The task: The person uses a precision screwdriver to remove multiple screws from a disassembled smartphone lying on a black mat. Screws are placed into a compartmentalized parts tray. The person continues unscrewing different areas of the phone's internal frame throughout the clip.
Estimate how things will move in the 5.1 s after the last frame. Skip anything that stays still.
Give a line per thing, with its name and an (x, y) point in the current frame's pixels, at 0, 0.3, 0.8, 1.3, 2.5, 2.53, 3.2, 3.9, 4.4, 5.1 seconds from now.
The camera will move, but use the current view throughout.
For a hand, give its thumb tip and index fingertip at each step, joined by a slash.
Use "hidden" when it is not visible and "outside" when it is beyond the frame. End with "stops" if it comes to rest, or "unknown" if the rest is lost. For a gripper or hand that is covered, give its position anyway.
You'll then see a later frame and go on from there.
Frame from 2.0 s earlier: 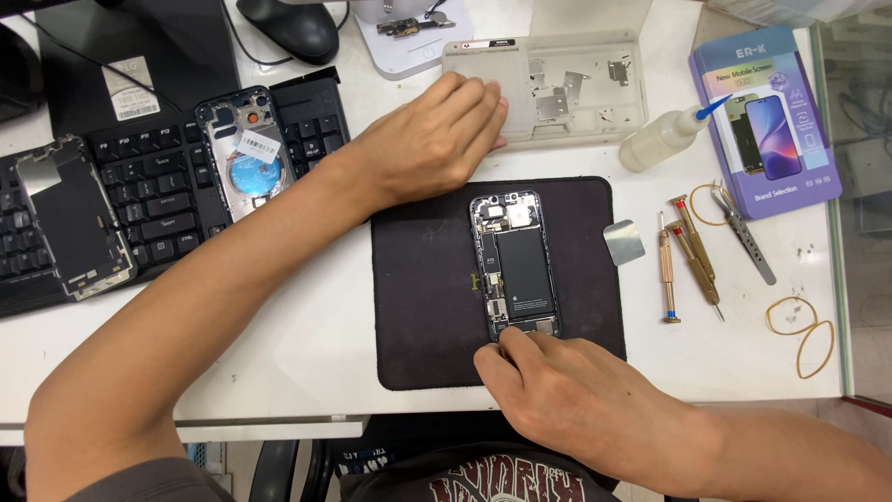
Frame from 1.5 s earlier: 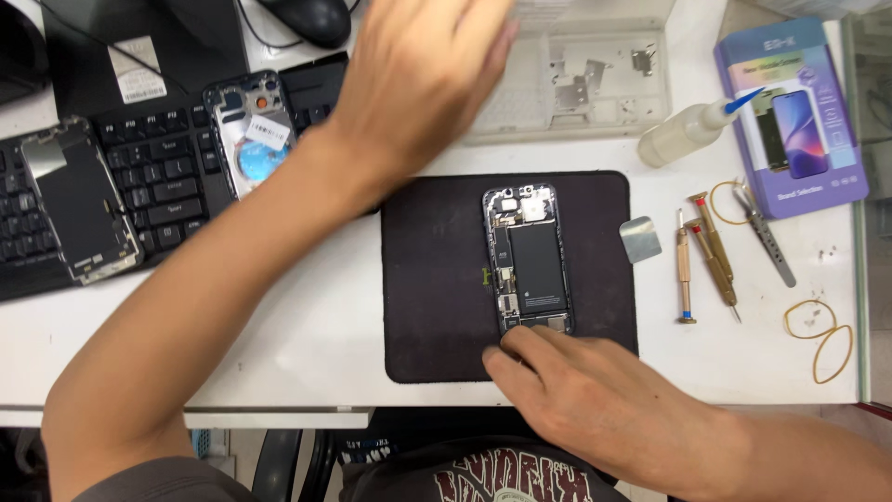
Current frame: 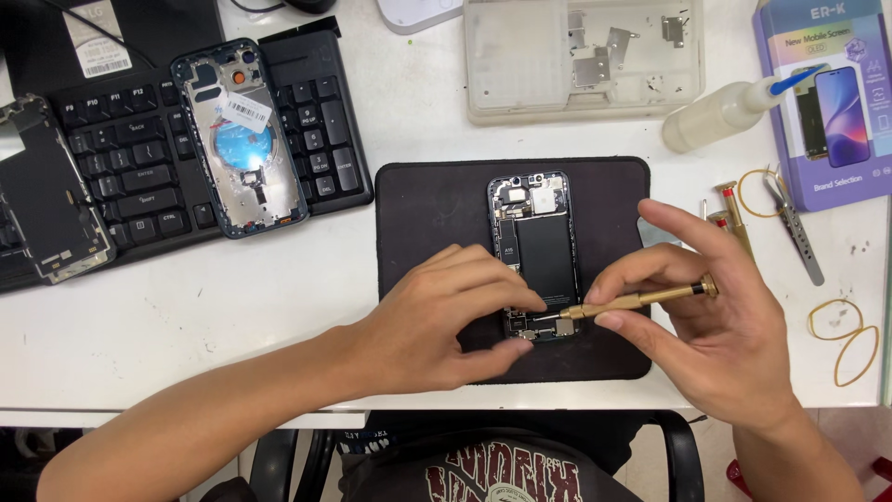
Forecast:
gold precision screwdriver: (636, 300) (638, 290) (679, 276) (668, 276) (663, 279) (664, 279) (659, 283) (566, 334) (558, 339) hidden
translucent hinged parts tray lid: (516, 53) (516, 53) (516, 53) (531, 27) outside stops
left hand: (520, 348)/(530, 312) (537, 311)/(527, 301) (520, 96)/(513, 82) (519, 68)/(522, 54) (486, 20)/(502, 12) (484, 18)/(501, 10) (488, 38)/(505, 25) (493, 319)/(511, 297) (496, 325)/(510, 308) (492, 322)/(504, 304)
right hand: (609, 318)/(645, 205) (616, 304)/(661, 195) (655, 284)/(721, 187) (647, 284)/(708, 187) (643, 287)/(697, 194) (644, 288)/(696, 194) (640, 291)/(692, 197) (551, 353)/(569, 305) (547, 361)/(559, 310) (567, 412)/(509, 360)

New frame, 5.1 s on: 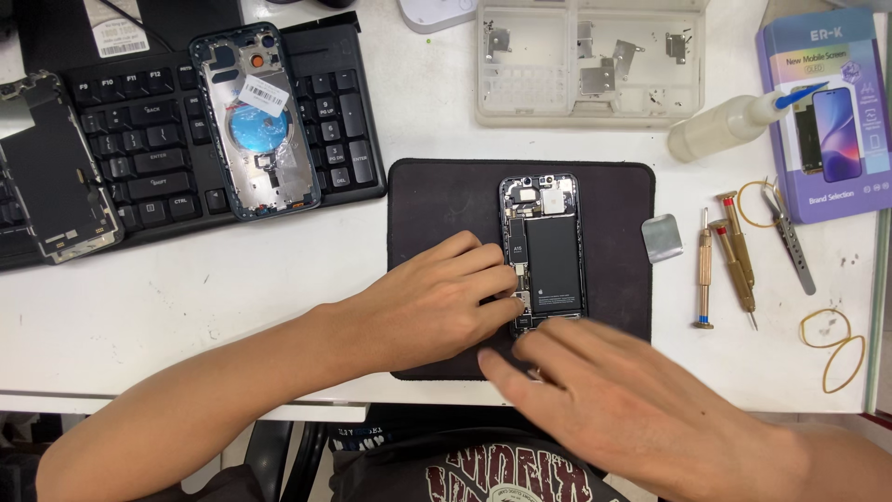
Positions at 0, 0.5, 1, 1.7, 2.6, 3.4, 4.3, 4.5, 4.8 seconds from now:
gold precision screwdriver: hidden hidden (642, 305) (658, 288) (659, 291) (560, 338) stops
left hand: (499, 326)/(512, 308) (508, 329)/(513, 312) (528, 348)/(538, 311) (524, 134)/(498, 132) (513, 26)/(537, 19) (506, 314)/(512, 303) (507, 304)/(513, 296) (506, 307)/(516, 295) (514, 310)/(517, 298)
right hand: (572, 417)/(517, 364) (552, 393)/(524, 322) (623, 322)/(653, 247) (643, 300)/(681, 230) (639, 307)/(675, 237) (549, 355)/(572, 309) (574, 384)/(512, 328) (562, 380)/(510, 320) (563, 367)/(543, 291)

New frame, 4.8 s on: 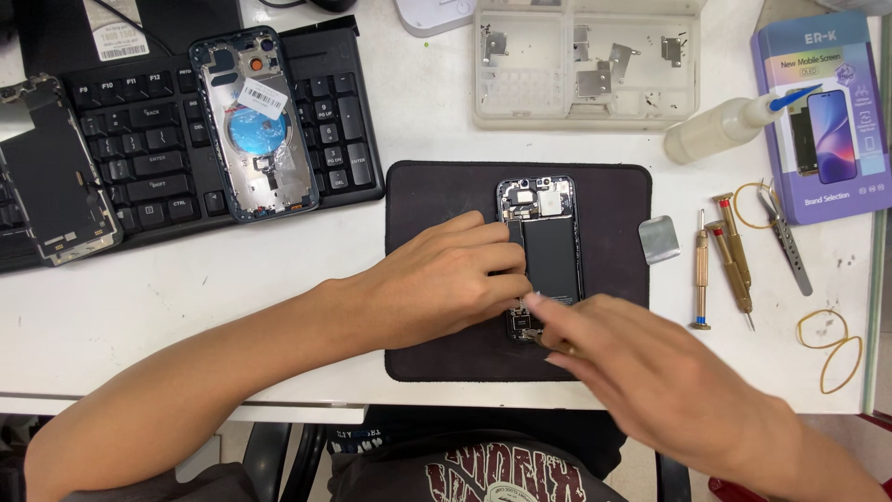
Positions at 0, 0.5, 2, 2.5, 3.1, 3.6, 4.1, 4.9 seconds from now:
gold precision screwdriver: (555, 343) (647, 288) (660, 288) (593, 340) (576, 340) (551, 340) (579, 335) (633, 324)
left hand: (513, 310)/(517, 299) (543, 333)/(545, 309) (519, 24)/(533, 14) (501, 312)/(519, 291) (509, 320)/(522, 300) (501, 313)/(522, 299) (505, 322)/(512, 310) (515, 334)/(537, 308)
right hand: (562, 368)/(542, 291) (626, 300)/(657, 214) (644, 296)/(687, 219) (579, 351)/(594, 314) (561, 348)/(585, 311) (593, 387)/(572, 362) (556, 389)/(533, 338) (615, 345)/(636, 258)

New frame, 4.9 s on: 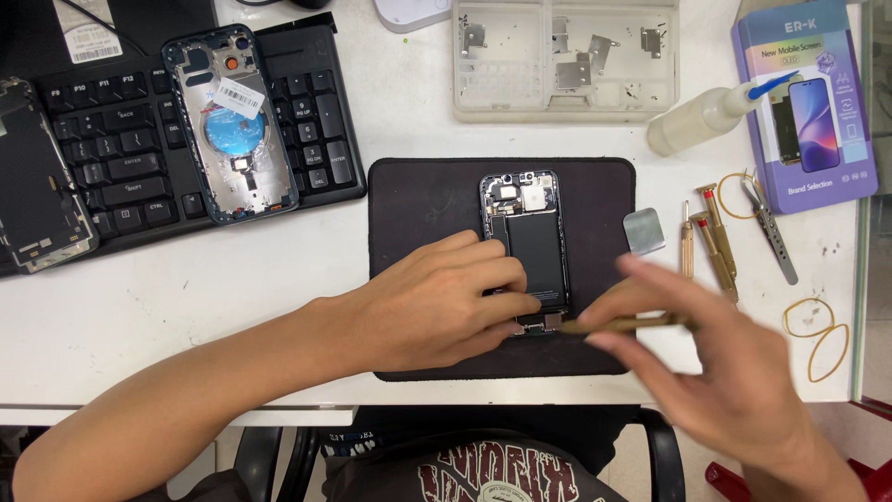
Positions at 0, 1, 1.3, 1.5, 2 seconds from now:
gold precision screwdriver: (623, 323) (655, 288) stops
left hand: (507, 337)/(528, 310) (530, 37)/(512, 23) (503, 12)/outside (497, 10)/(512, 3) (505, 8)/outside
right hand: (607, 345)/(624, 257) (641, 298)/(679, 229) stops

